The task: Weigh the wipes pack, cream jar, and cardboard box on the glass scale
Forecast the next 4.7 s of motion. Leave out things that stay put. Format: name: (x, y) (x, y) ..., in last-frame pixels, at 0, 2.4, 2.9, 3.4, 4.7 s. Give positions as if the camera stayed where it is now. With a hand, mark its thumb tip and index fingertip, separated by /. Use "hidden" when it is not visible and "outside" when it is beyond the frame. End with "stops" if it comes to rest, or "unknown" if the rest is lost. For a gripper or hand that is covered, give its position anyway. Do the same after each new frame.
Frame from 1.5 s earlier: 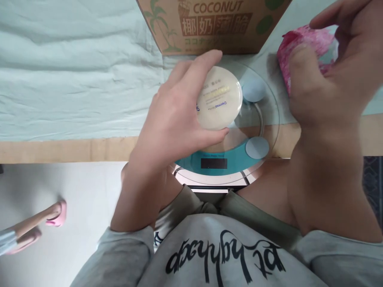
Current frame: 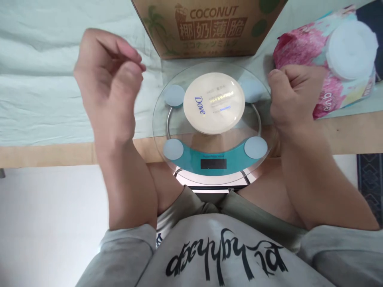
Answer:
pink and blue wipes pack: (328, 61) hidden hidden hidden (222, 117)
left hand: (126, 64)/(141, 59) (144, 79)/(139, 91) (140, 78)/(132, 90) (147, 80)/(137, 91) (167, 63)/(142, 98)

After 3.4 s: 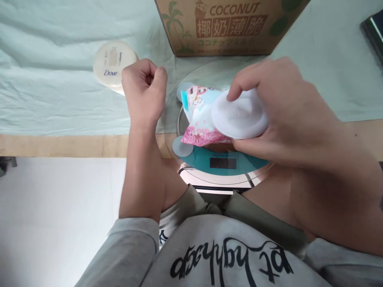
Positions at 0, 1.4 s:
left hand: (160, 77)/(151, 86) (182, 60)/(155, 94)

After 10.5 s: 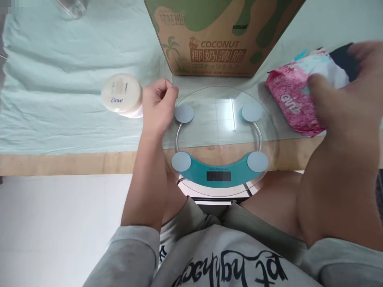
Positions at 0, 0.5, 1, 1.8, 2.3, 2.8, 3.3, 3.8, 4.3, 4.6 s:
Dove cream jar: (123, 96) (123, 96) (123, 96) (123, 96) (123, 96) (123, 96) (123, 96) (125, 92) (189, 94) (237, 125)
pink and blue wipes pack: (305, 89) (306, 89) (274, 105) (216, 133) (226, 131) (226, 131) (220, 133) (244, 110) (293, 92) (316, 83)
left hand: (177, 86)/(170, 99) (175, 99)/(173, 108) (175, 101)/(174, 109) (175, 101)/(175, 107) (171, 103)/(164, 112) (176, 101)/(164, 111) (123, 91)/(102, 95) (143, 111)/(105, 72) (213, 127)/(184, 49) (235, 150)/(250, 100)
right hand: (304, 90)/(343, 53) (288, 98)/(341, 51) unknown

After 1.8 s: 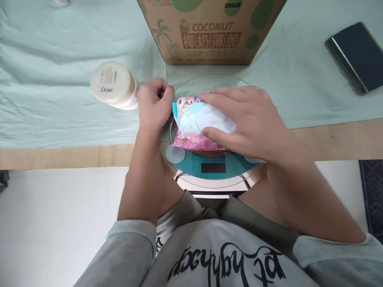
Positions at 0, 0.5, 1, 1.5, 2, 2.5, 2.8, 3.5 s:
Dove cream jar: (114, 84) (114, 84) (114, 84) (114, 84) (116, 83) (174, 76) (228, 112) (105, 88)
pink and blue wipes pack: (211, 124) (221, 122) (221, 122) (215, 123) (238, 97) (293, 78) (318, 69) (324, 72)
left hand: (168, 92)/(167, 97) (164, 94)/(156, 102) (169, 92)/(156, 102) (109, 78)/(86, 82) (136, 104)/(94, 62) (201, 113)/(166, 24) (229, 140)/(242, 82) (166, 95)/(152, 107)
right hand: (207, 121)/(199, 96) (275, 76)/(285, 86) (270, 76)/(285, 91) (215, 144)/(202, 104) (220, 114)/(235, 71) unknown

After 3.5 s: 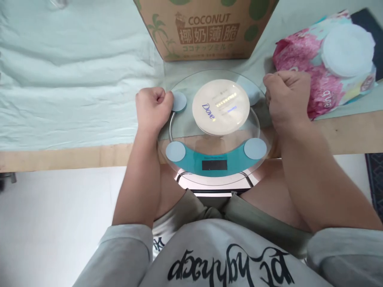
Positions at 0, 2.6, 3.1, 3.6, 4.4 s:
pink and blue wipes pack: (326, 62) hidden (218, 111) (220, 111) (216, 112)
left hand: (164, 93)/(149, 105) (160, 73)/(147, 82) (158, 84)/(154, 88) (164, 95)/(160, 101) (166, 95)/(162, 103)

